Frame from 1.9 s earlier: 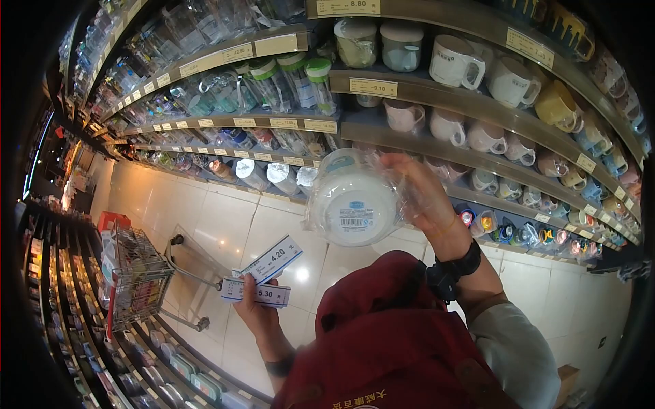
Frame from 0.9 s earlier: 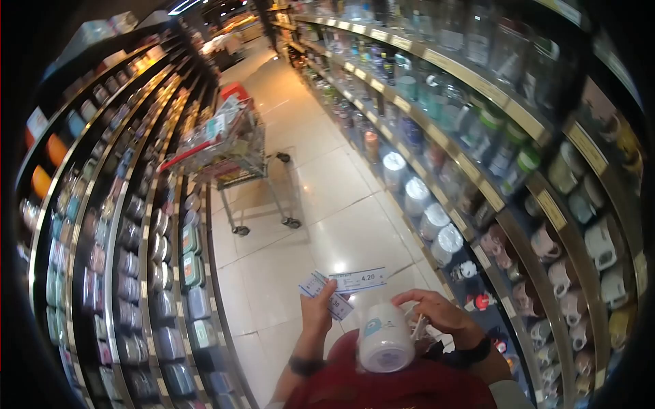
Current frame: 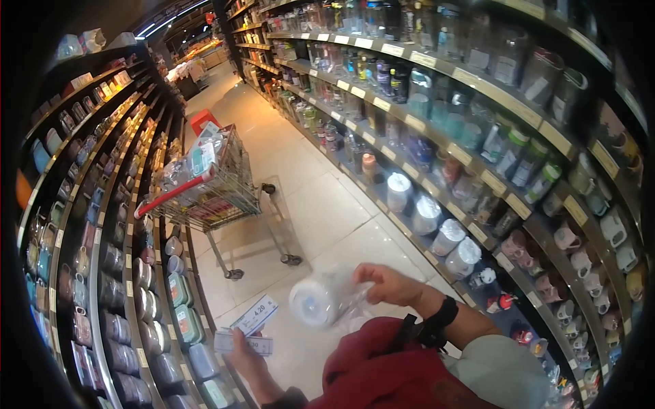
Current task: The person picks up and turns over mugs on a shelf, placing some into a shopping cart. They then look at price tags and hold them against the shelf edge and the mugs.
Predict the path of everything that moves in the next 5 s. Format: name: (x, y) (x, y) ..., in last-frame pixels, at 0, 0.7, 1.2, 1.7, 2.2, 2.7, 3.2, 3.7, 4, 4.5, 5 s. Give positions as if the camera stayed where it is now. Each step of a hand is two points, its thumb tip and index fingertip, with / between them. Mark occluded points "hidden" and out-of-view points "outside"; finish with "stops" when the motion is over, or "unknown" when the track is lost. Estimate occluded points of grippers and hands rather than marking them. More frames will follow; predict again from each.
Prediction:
plastic-wrapped white mug with blue print: (319, 300) (198, 170) (176, 162) (182, 136) (179, 131) (179, 132) (202, 130) (212, 141) (211, 143) (242, 167) (367, 234)
4.20 price tag: (254, 315) (167, 213) (168, 183) (176, 186) (175, 186) (175, 186) (165, 175) (160, 167) (160, 168) (195, 177) (280, 192)
stack of price tags: (244, 343) (155, 230) (156, 195) (163, 198) (163, 198) (163, 199) (154, 188) (147, 180) (148, 181) (179, 182) (256, 193)
left hand: (234, 331)/(235, 325) (153, 220)/(154, 220) (156, 186)/(157, 186) (163, 188)/(164, 189) (162, 189)/(163, 189) (163, 190)/(163, 189) (155, 180)/(155, 180) (148, 172)/(149, 173) (150, 173)/(150, 173) (180, 172)/(184, 170) (258, 179)/(262, 177)
right hand: (366, 296)/(356, 283) (219, 143)/(215, 150) (189, 136)/(188, 143) (192, 112)/(189, 118) (191, 106)/(185, 112) (190, 107)/(185, 113) (205, 109)/(201, 114) (215, 121)/(211, 125) (213, 124)/(211, 129) (244, 168)/(252, 168) (355, 240)/(377, 239)

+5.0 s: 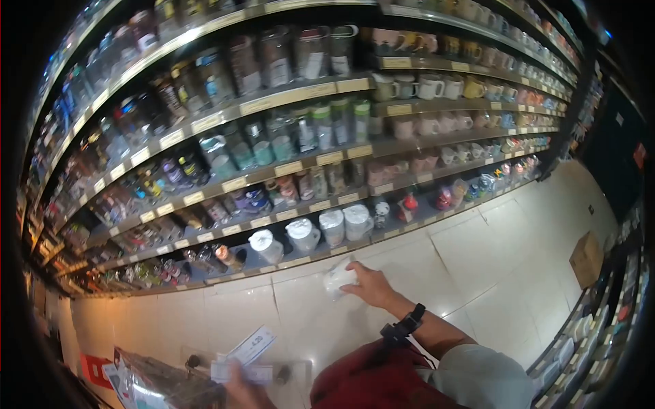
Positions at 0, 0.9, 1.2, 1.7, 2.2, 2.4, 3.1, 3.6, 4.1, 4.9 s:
plastic-wrapped white mug with blue print: (341, 278) (397, 133) (380, 128) (385, 129) stops
4.20 price tag: (252, 346) (341, 178) (351, 173) (378, 151) (395, 140) (395, 139) (389, 143) stops
stack of price tags: (242, 372) (320, 189) (343, 188) (367, 164) (363, 182) (364, 184) (366, 186) (368, 190) (371, 189) (371, 160)
left hand: (226, 362)/(222, 357) (323, 179)/(316, 180) (339, 177)/(333, 183) (365, 156)/(360, 159) (361, 172)/(356, 177) (361, 174)/(357, 179) (363, 177)/(359, 182) (363, 180)/(361, 185) (367, 180)/(366, 185) (355, 156)/(361, 151)
right hand: (343, 291)/(349, 271) (409, 145)/(402, 141) (394, 134)/(390, 133) (388, 138)/(381, 138) (407, 139)/(405, 138) (406, 137)/(404, 137) (401, 141)/(399, 140) (398, 149)/(395, 147) (398, 150)/(394, 146) (387, 159)/(380, 155)

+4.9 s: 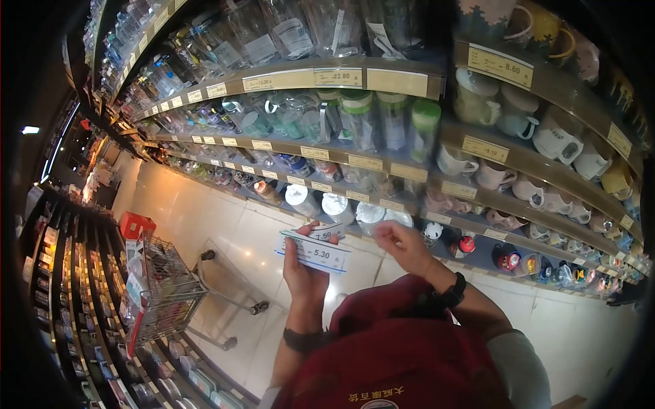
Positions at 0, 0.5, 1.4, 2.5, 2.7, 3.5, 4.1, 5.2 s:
stack of price tags: (313, 251) (317, 255) (336, 252) (336, 252) (346, 252) (383, 260) (368, 291) (496, 288)
left hand: (287, 238)/(309, 229) (301, 253)/(313, 235) (320, 246)/(333, 230) (321, 246)/(335, 234) (332, 248)/(346, 235) (372, 245)/(387, 240) (362, 273)/(370, 271) (485, 279)/(487, 280)
right hand: (379, 241)/(381, 224) (347, 256)/(352, 245) (360, 242)/(369, 241) (372, 249)/(373, 244) (371, 254)/(380, 249) (408, 262)/(410, 255) (393, 298)/(396, 287) (521, 274)/(520, 269)

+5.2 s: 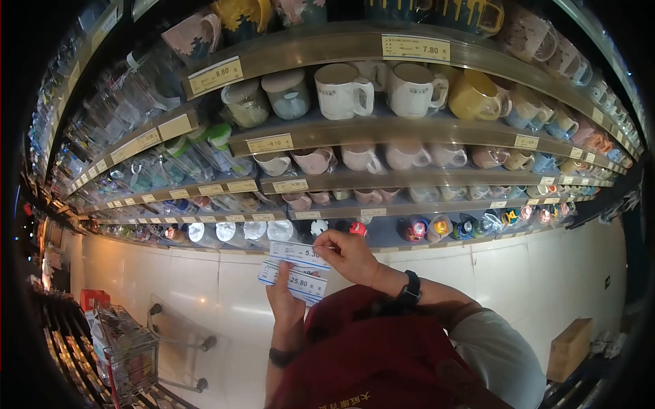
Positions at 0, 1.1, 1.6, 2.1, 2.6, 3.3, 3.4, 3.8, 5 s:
stack of price tags: (295, 271) (274, 281) (264, 287) (267, 281) (265, 275) (265, 270) (264, 272) (259, 280) hidden
pale pink mug: (360, 157) (357, 158) (357, 179) (363, 192) (360, 185) (363, 172) (363, 158) (355, 158) hidden
white mug with lettering: (341, 91) (341, 91) (341, 91) (341, 91) (341, 91) (341, 91) (341, 91) (341, 91) (338, 167)
left hand: (281, 264)/(287, 265) (267, 273)/(263, 264) (252, 279)/(254, 272) (256, 273)/(258, 265) (256, 267)/(257, 260) (255, 262)/(256, 254) (255, 264)/(255, 256) (248, 274)/(248, 266) unknown
right hand: (318, 250)/(319, 246) (368, 159)/(377, 144) (380, 193)/(379, 193) (392, 204)/(374, 186) (393, 198)/(372, 178) (376, 180)/(374, 166) (378, 163)/(378, 153) (366, 174)/(368, 151) (374, 177)/(358, 164)

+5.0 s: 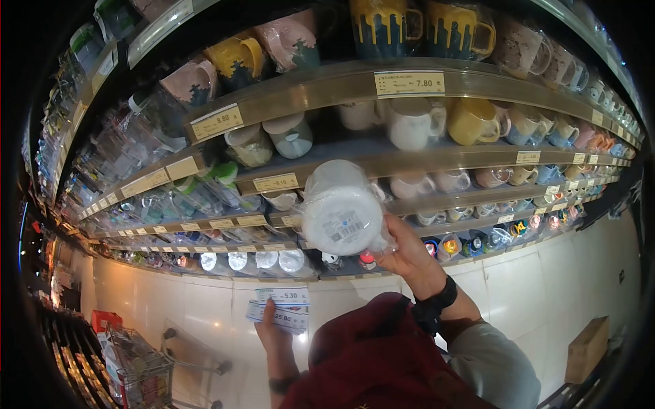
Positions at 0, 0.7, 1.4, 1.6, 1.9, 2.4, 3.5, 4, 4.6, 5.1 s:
stack of price tags: hidden (278, 307) (278, 309) (278, 310) (275, 311) (273, 306) (292, 299) stops
white mug with lettering: (341, 209) (338, 205) (338, 205) (331, 193) (350, 146) (348, 132) (370, 126) stops
pink mug with cartoon print: (525, 51) (525, 51) (525, 51) (525, 51) (525, 51) (525, 51) (529, 43) (445, 154) (444, 166) (440, 165)
right hand: (375, 219)/(359, 206) (370, 213)/(356, 197) (364, 213)/(349, 195) (364, 208)/(348, 191) (385, 152)/(383, 132) (377, 126)/(371, 115) (548, 57)/(556, 47) (484, 179)/(474, 155) (484, 189)/(472, 163) (479, 188)/(467, 161)

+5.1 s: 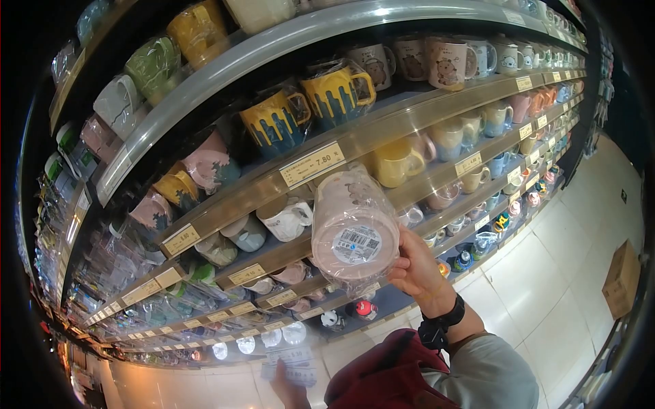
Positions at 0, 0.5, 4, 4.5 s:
stack of price tags: (289, 365) (291, 366) hidden (287, 381)
pink mug with cartoon print: (354, 228) (361, 214) (388, 75) (388, 75)
cream mug with X logo: (263, 10) (263, 10) hidden (315, 232)

